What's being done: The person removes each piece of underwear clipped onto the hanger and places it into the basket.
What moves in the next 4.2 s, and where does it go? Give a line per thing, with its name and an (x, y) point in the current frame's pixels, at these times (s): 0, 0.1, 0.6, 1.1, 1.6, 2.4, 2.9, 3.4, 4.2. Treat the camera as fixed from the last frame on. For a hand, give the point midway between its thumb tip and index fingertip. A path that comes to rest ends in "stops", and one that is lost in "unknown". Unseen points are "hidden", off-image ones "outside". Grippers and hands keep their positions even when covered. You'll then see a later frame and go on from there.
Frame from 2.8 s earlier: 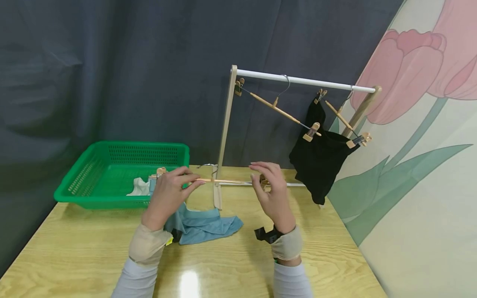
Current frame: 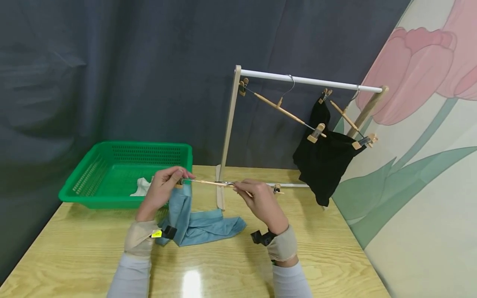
light blue underwear: (192, 225) (192, 227) (203, 230) stops
wooden clip hanger: (226, 184) (226, 184) (228, 185) (243, 184) (271, 183) (315, 163) (319, 131) (316, 127) (316, 111)
left hand: (192, 175) (192, 175) (193, 175) (210, 169) (225, 157) (231, 153) stops
right hand: (238, 189) (238, 189) (238, 189) (250, 188) (280, 186) (324, 165) (328, 133) (326, 131) (319, 109)

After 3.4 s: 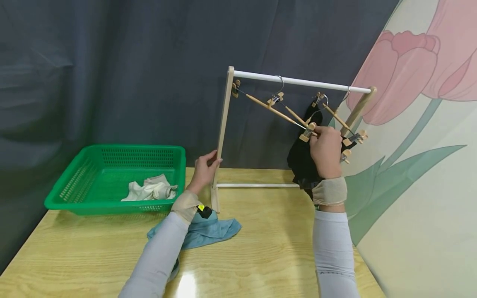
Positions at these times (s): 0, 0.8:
wooden clip hanger: (309, 127) (308, 112)
right hand: (319, 132) (312, 110)

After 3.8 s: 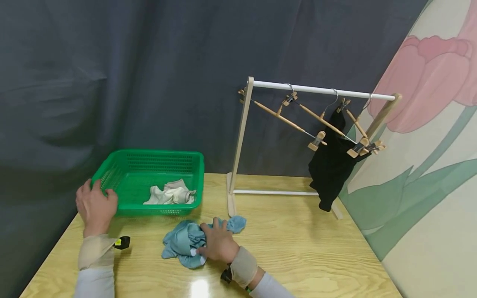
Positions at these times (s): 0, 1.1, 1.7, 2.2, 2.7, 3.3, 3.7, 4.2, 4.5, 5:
light blue underwear: (190, 240) (190, 234) (203, 202) (180, 170) (160, 169) (170, 182) stops
left hand: (108, 184) (103, 192) (102, 191) (104, 192) (105, 194) (105, 194) (105, 194) (106, 194) (107, 191) (134, 175)
right hand: (204, 238) (211, 228) (219, 189) (197, 154) (182, 153) (183, 177) (181, 189) (187, 185) (203, 193) (260, 202)

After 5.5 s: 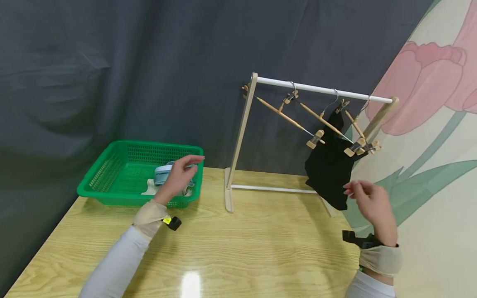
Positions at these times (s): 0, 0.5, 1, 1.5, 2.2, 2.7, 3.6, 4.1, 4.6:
black underwear: (329, 164) (329, 164) (328, 161) (329, 162) (323, 188) (312, 214) (277, 216) (263, 215) (252, 224)
wooden clip hanger: (354, 123) (354, 123) (354, 122) (356, 121) (341, 152) (310, 177) (263, 191) (248, 190) (236, 188)
left hand: (205, 161) (234, 157) (240, 156) (241, 155) (241, 156) (241, 156) (228, 154) (231, 176) (231, 187)
right hand: (354, 182) (373, 139) (364, 145) (368, 145) (360, 179) (338, 204) (300, 212) (285, 207) (277, 202)

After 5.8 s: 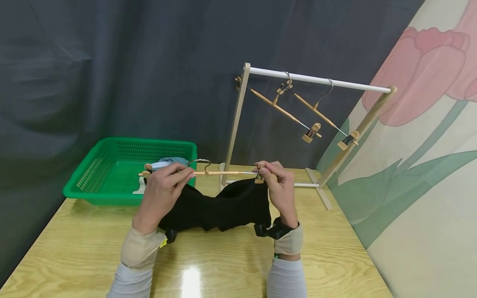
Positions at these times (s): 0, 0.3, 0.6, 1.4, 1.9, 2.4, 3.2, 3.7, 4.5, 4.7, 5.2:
black underwear: (220, 209) (220, 207) (222, 209) (223, 211) (222, 214) (222, 213) (187, 224) (189, 225) (192, 225) (185, 222) (180, 221)
wooden clip hanger: (206, 173) (207, 173) (209, 173) (209, 174) (208, 174) (208, 175) (209, 175) (214, 179) (222, 183) stops
left hand: (200, 174) (200, 175) (203, 174) (203, 175) (202, 176) (201, 176) (203, 177) (209, 181) (215, 181) (198, 171) (187, 174)
right hand: (264, 167) (264, 166) (265, 165) (268, 167) (269, 172) (267, 171) (263, 169) (260, 163) (225, 186) stops

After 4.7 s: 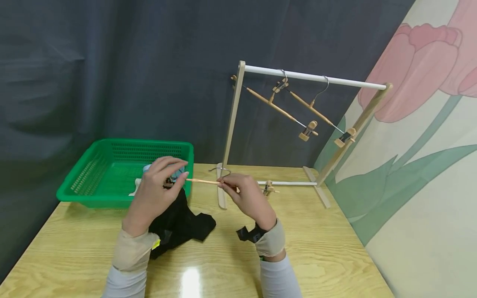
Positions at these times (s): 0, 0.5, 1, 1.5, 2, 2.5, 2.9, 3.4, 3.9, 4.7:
black underwear: (181, 223) (175, 222) (177, 224) (176, 224) (175, 225) (178, 231) (192, 239) stops
wooden clip hanger: (221, 183) (220, 184) (220, 184) (221, 184) (222, 183) (222, 182) (222, 183) (229, 189) (281, 199) (364, 156)
left hand: (194, 171) (184, 174) (185, 177) (186, 175) (185, 176) (186, 175) (187, 176) (200, 177) (226, 161) (232, 152)
right hand: (223, 186) (223, 188) (223, 189) (224, 187) (225, 186) (225, 186) (226, 186) (233, 192) (283, 202) (367, 155)

